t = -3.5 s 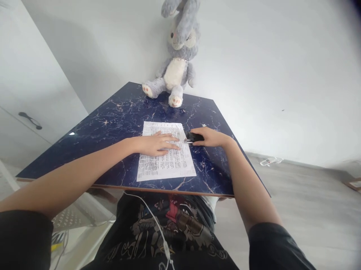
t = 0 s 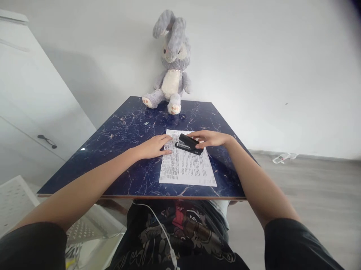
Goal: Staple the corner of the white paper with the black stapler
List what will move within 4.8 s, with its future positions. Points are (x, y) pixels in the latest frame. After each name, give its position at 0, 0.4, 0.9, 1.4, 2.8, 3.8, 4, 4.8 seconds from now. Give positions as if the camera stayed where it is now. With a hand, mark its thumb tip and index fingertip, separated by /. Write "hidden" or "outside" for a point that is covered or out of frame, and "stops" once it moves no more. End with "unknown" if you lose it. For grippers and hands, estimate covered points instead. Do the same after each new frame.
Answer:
black stapler: (190, 145) (188, 145) (180, 136) (184, 136) hidden (186, 144) (186, 144) (182, 142)
left hand: (171, 152)/(175, 141) (173, 153)/(175, 137) (165, 129)/(163, 124) (160, 128)/(161, 127) (154, 132)/(154, 127) (150, 133)/(153, 133) (151, 131)/(154, 132) (169, 136)/(170, 133)
right hand: (195, 148)/(184, 140) (198, 148)/(187, 142) (185, 140)/(174, 132) (186, 141)/(181, 136) (173, 156)/(163, 154) (213, 131)/(209, 128) (202, 127)/(199, 126) (182, 149)/(186, 144)

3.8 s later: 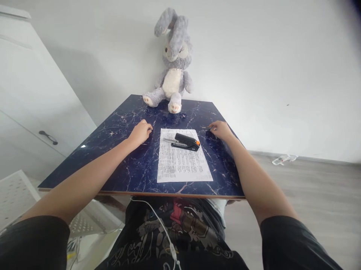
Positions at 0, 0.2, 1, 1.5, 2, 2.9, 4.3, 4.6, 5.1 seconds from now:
black stapler: (186, 143) (186, 143) (182, 141) (182, 141) (182, 141) (182, 141) (201, 139) (194, 142) (191, 145)
white printed paper: (183, 156) (183, 156) (183, 156) (183, 156) (183, 156) (183, 156) (174, 157) (163, 159) (156, 161)
left hand: (151, 131)/(153, 132) (151, 129)/(154, 130) (169, 134)/(169, 131) (169, 135)/(172, 136) (170, 140)/(171, 141) (168, 143)/(170, 141) (174, 151)/(176, 144) (174, 158)/(183, 150) (175, 153)/(183, 151)
right hand: (213, 130)/(209, 128) (202, 126)/(199, 125) (181, 147)/(185, 142) (181, 147)/(184, 143) (181, 147)/(184, 143) (181, 146)/(184, 143) (199, 143)/(202, 140) (193, 147)/(195, 143) (189, 150)/(191, 147)

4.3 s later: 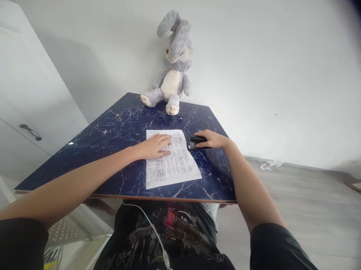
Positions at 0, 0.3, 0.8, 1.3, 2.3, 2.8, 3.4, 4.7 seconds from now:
black stapler: (197, 142) (191, 145) (188, 148) (184, 151) (184, 156) (189, 152) (195, 147) (209, 148)
white printed paper: (170, 159) (159, 161) (152, 162) (150, 162) stops
left hand: (170, 153)/(173, 146) (171, 160)/(180, 152) (172, 155)/(180, 153) (169, 151)/(171, 149) (172, 167)/(180, 157) (173, 167)/(176, 161) (174, 159)/(180, 148) (154, 124)/(153, 136)
right hand: (196, 146)/(199, 143) (190, 149)/(193, 146) (186, 153)/(188, 149) (183, 158)/(186, 153) (173, 146)/(177, 152) (171, 153)/(172, 154) (189, 151)/(192, 147) (206, 135)/(204, 134)

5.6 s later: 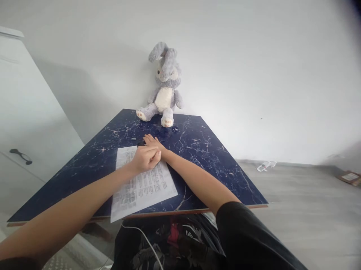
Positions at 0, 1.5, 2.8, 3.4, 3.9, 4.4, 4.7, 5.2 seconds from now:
black stapler: hidden (178, 154) (170, 143) (173, 152) (171, 152) stops
white printed paper: (141, 182) (173, 172) stops
left hand: (159, 153)/(154, 161) (156, 150)/(161, 148) (155, 142)/(155, 143) (167, 153)/(164, 144) (154, 141)/(152, 142) (135, 141)/(135, 141) (147, 140)/(149, 140) (159, 150)/(159, 150)
right hand: (145, 146)/(141, 140) (187, 157)/(175, 150) (177, 146)/(169, 143) (169, 152)/(167, 139) (179, 140)/(180, 141) (192, 140)/(193, 140) (172, 154)/(172, 148) (170, 156)/(173, 154)

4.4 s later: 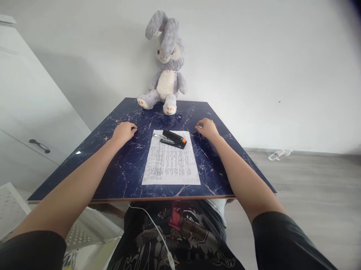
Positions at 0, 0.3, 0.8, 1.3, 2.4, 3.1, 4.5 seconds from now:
black stapler: (173, 140) (173, 139) (171, 139) (171, 138) (172, 140) (172, 140) (184, 137)
left hand: (136, 129)/(138, 129) (148, 127)/(150, 128) (160, 138)/(160, 137) (160, 135)/(163, 137) (162, 144)/(162, 140) (162, 145)/(161, 141) (165, 145)/(168, 137)
right hand: (196, 127)/(197, 127) (173, 141)/(174, 136) (171, 144)/(175, 142) (171, 141)/(175, 139) (172, 143)/(174, 140) (172, 144)/(174, 140) (183, 141)/(182, 137)

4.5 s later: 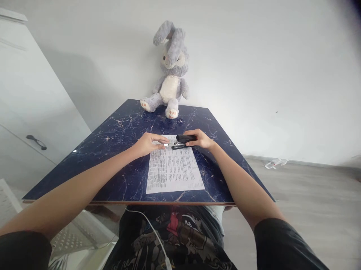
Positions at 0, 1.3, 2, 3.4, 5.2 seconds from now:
black stapler: (186, 141) (191, 143) (188, 143) (194, 139) (157, 147)
white printed paper: (173, 165) (166, 161) (163, 166) (164, 167) (136, 169)
left hand: (167, 148)/(169, 141) (165, 152)/(171, 143) (167, 160)/(179, 158) (169, 161)/(176, 161) (153, 131)/(154, 137)
right hand: (185, 145)/(183, 142) (191, 148)/(192, 146) (187, 148)/(188, 145) (197, 125)/(197, 134) (143, 135)/(138, 129)

